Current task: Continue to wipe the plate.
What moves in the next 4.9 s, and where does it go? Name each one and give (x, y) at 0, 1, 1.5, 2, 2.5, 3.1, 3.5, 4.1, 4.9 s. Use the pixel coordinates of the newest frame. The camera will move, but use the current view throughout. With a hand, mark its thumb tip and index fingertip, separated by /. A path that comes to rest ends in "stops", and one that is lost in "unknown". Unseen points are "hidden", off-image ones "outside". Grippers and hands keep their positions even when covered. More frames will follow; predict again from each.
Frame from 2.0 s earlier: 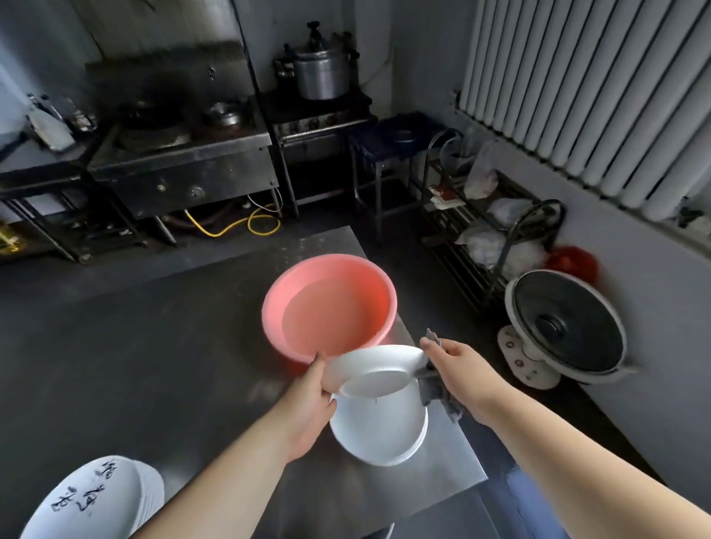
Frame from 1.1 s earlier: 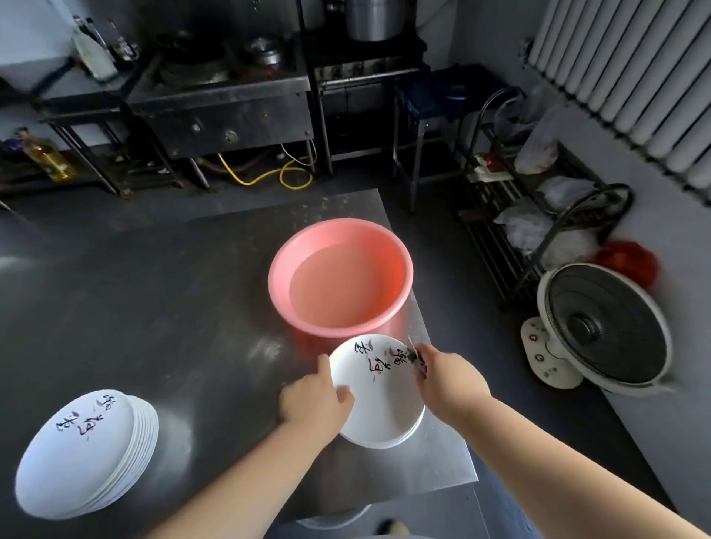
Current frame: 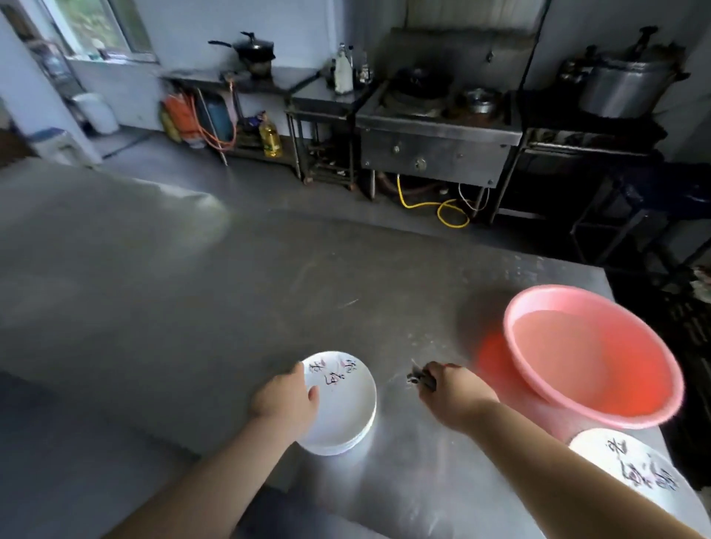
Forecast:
white plate with calligraphy: (333, 399) (355, 382) (457, 452) (452, 470) stops
gray cleaning cloth: (421, 378) (405, 373) (509, 467) (499, 469) (455, 452) (443, 471) (446, 475) (463, 464) (473, 469)
left hand: (314, 381)/(304, 372) (316, 380)/(311, 384) (411, 447)/(404, 446) (406, 471)/(400, 458) (418, 492)/(409, 434) (422, 498)/(408, 432) (420, 494)/(408, 431) stops
right hand: (420, 378)/(430, 383) (408, 378)/(408, 385) (515, 463)/(512, 471) (505, 477)/(499, 462) (428, 484)/(439, 442) (428, 522)/(429, 467) (433, 536)/(436, 470) (449, 512)/(451, 457) (463, 516)/(464, 468)

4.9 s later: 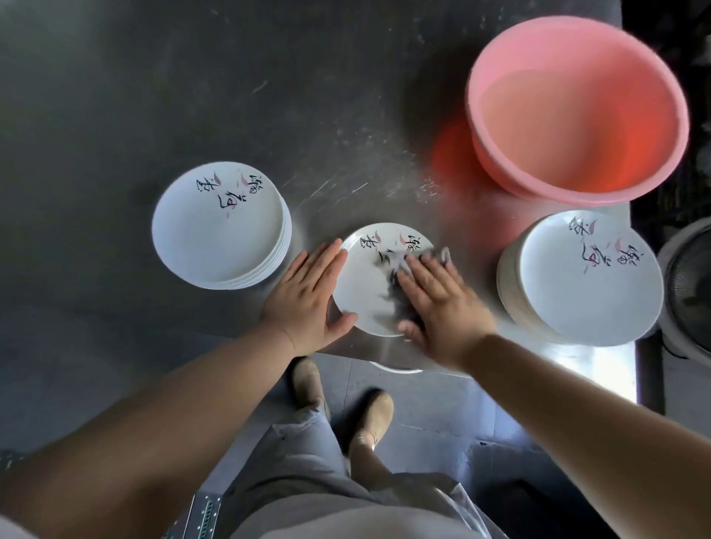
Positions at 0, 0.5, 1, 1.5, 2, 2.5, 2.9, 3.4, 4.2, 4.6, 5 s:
white plate with calligraphy: (386, 279) (385, 277) (385, 270) (386, 263) (386, 273) (388, 276) (392, 270) (389, 261) (382, 255) (396, 213) (394, 105)
gray cleaning cloth: (412, 278) (407, 264) (417, 270) (418, 255) (420, 272) (421, 298) (422, 283) (414, 297) (462, 261) (461, 238) (419, 21)
left hand: (349, 308)/(336, 249) (350, 308)/(336, 249) (352, 307)/(341, 254) (354, 309)/(345, 264) (360, 324)/(363, 304) (391, 327)/(371, 304) (360, 309)/(367, 272) (384, 312)/(371, 276) (344, 248)/(334, 268) (330, 167)/(341, 200) (351, 78)/(381, 37)
right hand: (398, 323)/(404, 278) (384, 306)/(401, 257) (393, 302)/(415, 258) (396, 280)/(417, 241) (398, 302)/(420, 266) (392, 330)/(418, 288) (395, 311)/(420, 280) (388, 336)/(410, 293) (468, 250)/(459, 270) (480, 227)/(461, 217) (408, 61)/(430, 13)

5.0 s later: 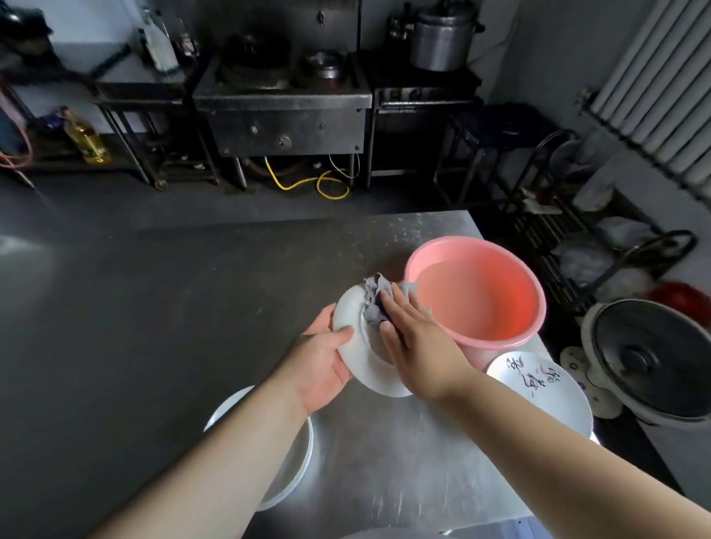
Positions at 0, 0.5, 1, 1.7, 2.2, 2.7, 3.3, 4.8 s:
white plate with calligraphy: (381, 340) (350, 298) (326, 281) (315, 294) (297, 265) (306, 261) (316, 258) (377, 250)
gray cleaning cloth: (383, 300) (360, 294) (340, 302) (316, 226) (350, 256) (361, 239) (366, 222) (420, 269)
left hand: (353, 333)/(363, 306) (324, 296)/(334, 265) (295, 282)/(307, 253) (298, 271)/(316, 233) (263, 262)/(276, 224) (271, 264)/(277, 226) (268, 242)/(307, 234) (365, 281)/(407, 274)
right hand: (386, 323)/(386, 292) (342, 345)/(364, 277) (323, 361)/(346, 293) (315, 257)/(328, 205) (336, 295)/(367, 234) (358, 259)/(382, 210) (391, 230)/(385, 195) (404, 302)/(446, 256)

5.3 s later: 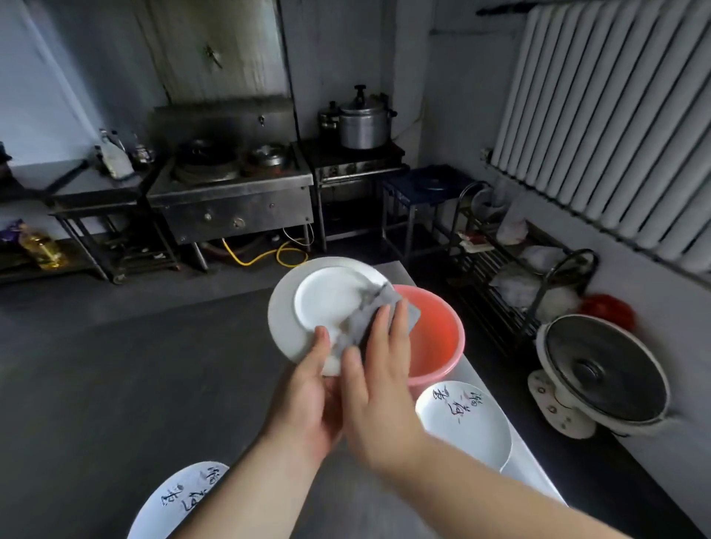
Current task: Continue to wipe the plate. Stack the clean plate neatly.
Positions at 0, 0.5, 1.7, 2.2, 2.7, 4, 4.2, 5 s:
white plate with calligraphy: (351, 333) (438, 354) (465, 427) stops
white plate with calligraphy: (184, 518) (184, 518) (184, 518) (184, 518) (184, 518) (273, 499) (326, 504) (334, 514)
gray cleaning cloth: (372, 317) (476, 323) (507, 415) (506, 395) (340, 422) (334, 466) (379, 474) (342, 474)
right hand: (351, 343)/(389, 302) (480, 318)/(466, 321) (504, 410)/(507, 416) (506, 387)/(524, 401) (336, 419)/(350, 419) (329, 468)/(331, 470) (375, 473)/(377, 476) (336, 503)/(313, 473)

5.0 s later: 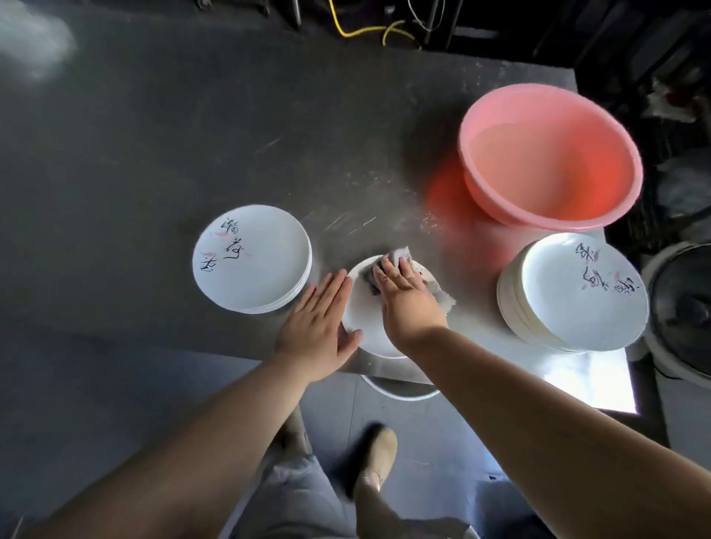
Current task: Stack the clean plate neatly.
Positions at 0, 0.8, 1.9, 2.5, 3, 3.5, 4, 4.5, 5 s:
white plate with calligraphy: (390, 306) (396, 305) (394, 302) (394, 305) (394, 307) (395, 300) (393, 290) (394, 287) (390, 293)
gray cleaning cloth: (409, 278) (407, 317) (418, 311) (420, 296) (408, 274) (415, 277) (421, 269) (427, 275) (425, 307)
left hand: (355, 328)/(343, 278) (362, 332)/(346, 279) (363, 332)/(346, 279) (358, 332)/(350, 282) (358, 332)/(350, 282) (369, 335)/(343, 286) (390, 334)/(347, 298) (378, 337)/(378, 304) (402, 345)/(380, 315)
right hand: (394, 299)/(379, 263) (389, 361)/(374, 317) (389, 369)/(398, 314) (409, 345)/(416, 297) (389, 315)/(399, 264) (403, 314)/(415, 270) (401, 298)/(421, 261) (411, 307)/(427, 272) (403, 339)/(423, 303)

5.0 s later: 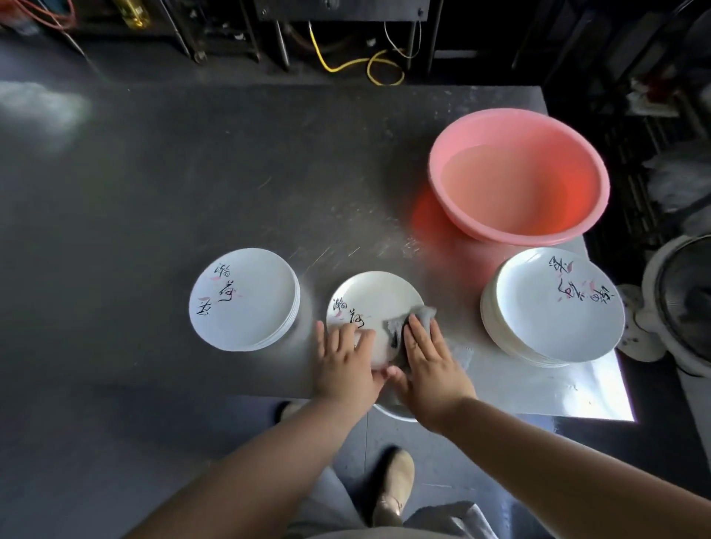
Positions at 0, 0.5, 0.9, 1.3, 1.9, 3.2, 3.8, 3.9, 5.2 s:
white plate with calligraphy: (375, 320) (376, 313) (373, 308) (370, 301) (378, 293) (434, 40) outside (416, 3) outside
gray cleaning cloth: (410, 330) (406, 320) (403, 324) (403, 333) (434, 304) outside (455, 26) outside outside
left hand: (390, 369)/(369, 342) (355, 357)/(354, 331) (370, 358)/(368, 335) (359, 352)/(358, 334) (325, 257)/(345, 309) (366, 13)/outside outside outside outside
right hand: (390, 364)/(409, 326) (399, 346)/(408, 318) (385, 351)/(403, 320) (418, 365)/(401, 331) (447, 288)/(430, 293) (441, 56)/outside (421, 129)/outside outside outside

